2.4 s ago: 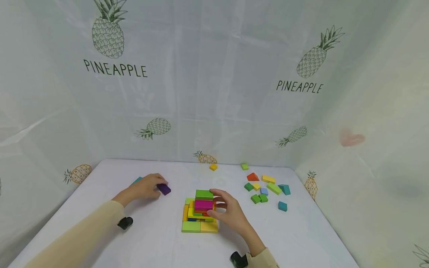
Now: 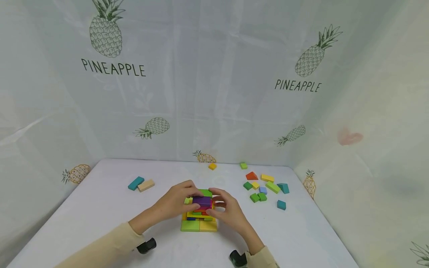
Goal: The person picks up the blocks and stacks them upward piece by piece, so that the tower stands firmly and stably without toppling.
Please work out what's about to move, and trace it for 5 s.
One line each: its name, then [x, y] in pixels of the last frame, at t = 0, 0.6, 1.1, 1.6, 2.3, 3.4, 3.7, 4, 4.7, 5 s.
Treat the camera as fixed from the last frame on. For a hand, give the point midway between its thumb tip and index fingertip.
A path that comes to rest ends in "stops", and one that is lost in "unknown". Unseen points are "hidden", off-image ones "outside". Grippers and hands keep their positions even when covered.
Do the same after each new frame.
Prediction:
plain wooden rectangular block: [145, 185] [145, 185] [145, 185] [146, 185] [146, 185] [154, 190] [166, 186] [180, 186] [201, 189] [203, 190]
left hand: [202, 206] [202, 206] [201, 205] [171, 183] [147, 186] [153, 193] [164, 191] [180, 191] [202, 193] [204, 194]

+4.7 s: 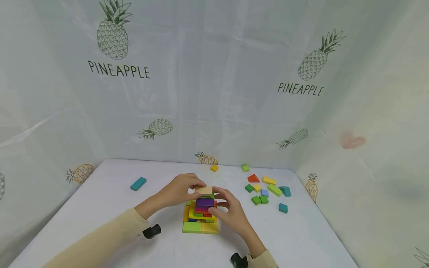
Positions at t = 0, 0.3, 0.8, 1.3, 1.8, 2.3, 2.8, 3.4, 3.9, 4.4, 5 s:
teal rectangular block: [138, 183] [138, 183] [138, 183] [138, 183] [138, 183] [138, 183] [139, 183] [143, 185] [161, 184] [181, 187] [200, 199]
left hand: [204, 194] [206, 196] [206, 196] [204, 193] [171, 180] [138, 183] [136, 186] [140, 189] [158, 188] [180, 191] [200, 203]

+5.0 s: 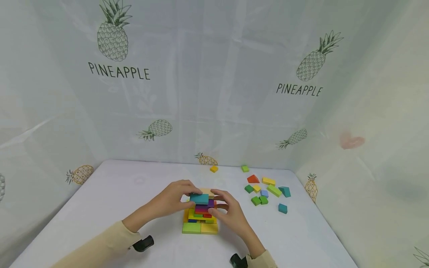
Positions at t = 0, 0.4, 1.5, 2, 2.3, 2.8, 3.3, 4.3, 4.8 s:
right hand: [210, 202] [210, 202] [210, 202] [210, 202] [210, 202] [211, 202] [222, 184] [215, 174] [213, 174]

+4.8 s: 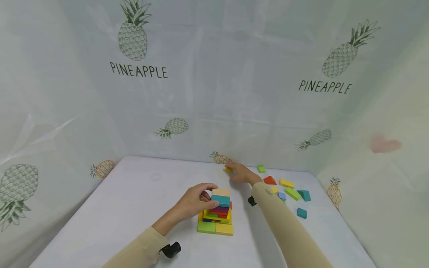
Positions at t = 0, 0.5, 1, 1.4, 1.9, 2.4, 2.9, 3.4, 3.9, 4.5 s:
small yellow square block: [229, 170] [233, 176] [233, 178] [236, 182] [230, 180] [223, 190] [221, 190] [219, 190] stops
right hand: [229, 174] [232, 180] [232, 182] [236, 185] [229, 183] [223, 192] stops

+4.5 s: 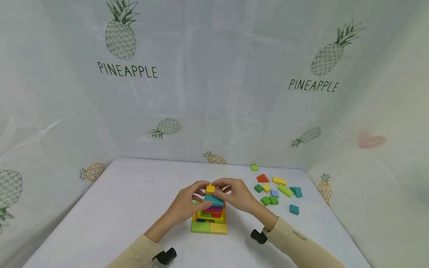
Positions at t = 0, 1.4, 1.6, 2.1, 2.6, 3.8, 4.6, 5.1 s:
small dark green square block: [259, 188] [259, 188] [257, 190] [253, 189] [231, 187] [219, 190] stops
right hand: [213, 192] [258, 190] [258, 191] [254, 192] [230, 191] [218, 194] [218, 194] [248, 193]

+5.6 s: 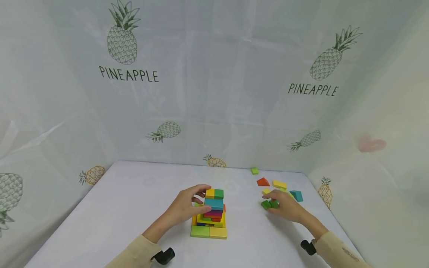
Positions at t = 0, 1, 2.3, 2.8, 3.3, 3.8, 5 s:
small bright green square block: [265, 205] [260, 214] [220, 202] [219, 202] [214, 202] [210, 201] [209, 201]
right hand: [268, 207] [262, 218] [220, 207] [221, 210] [216, 209] [213, 209] [239, 195]

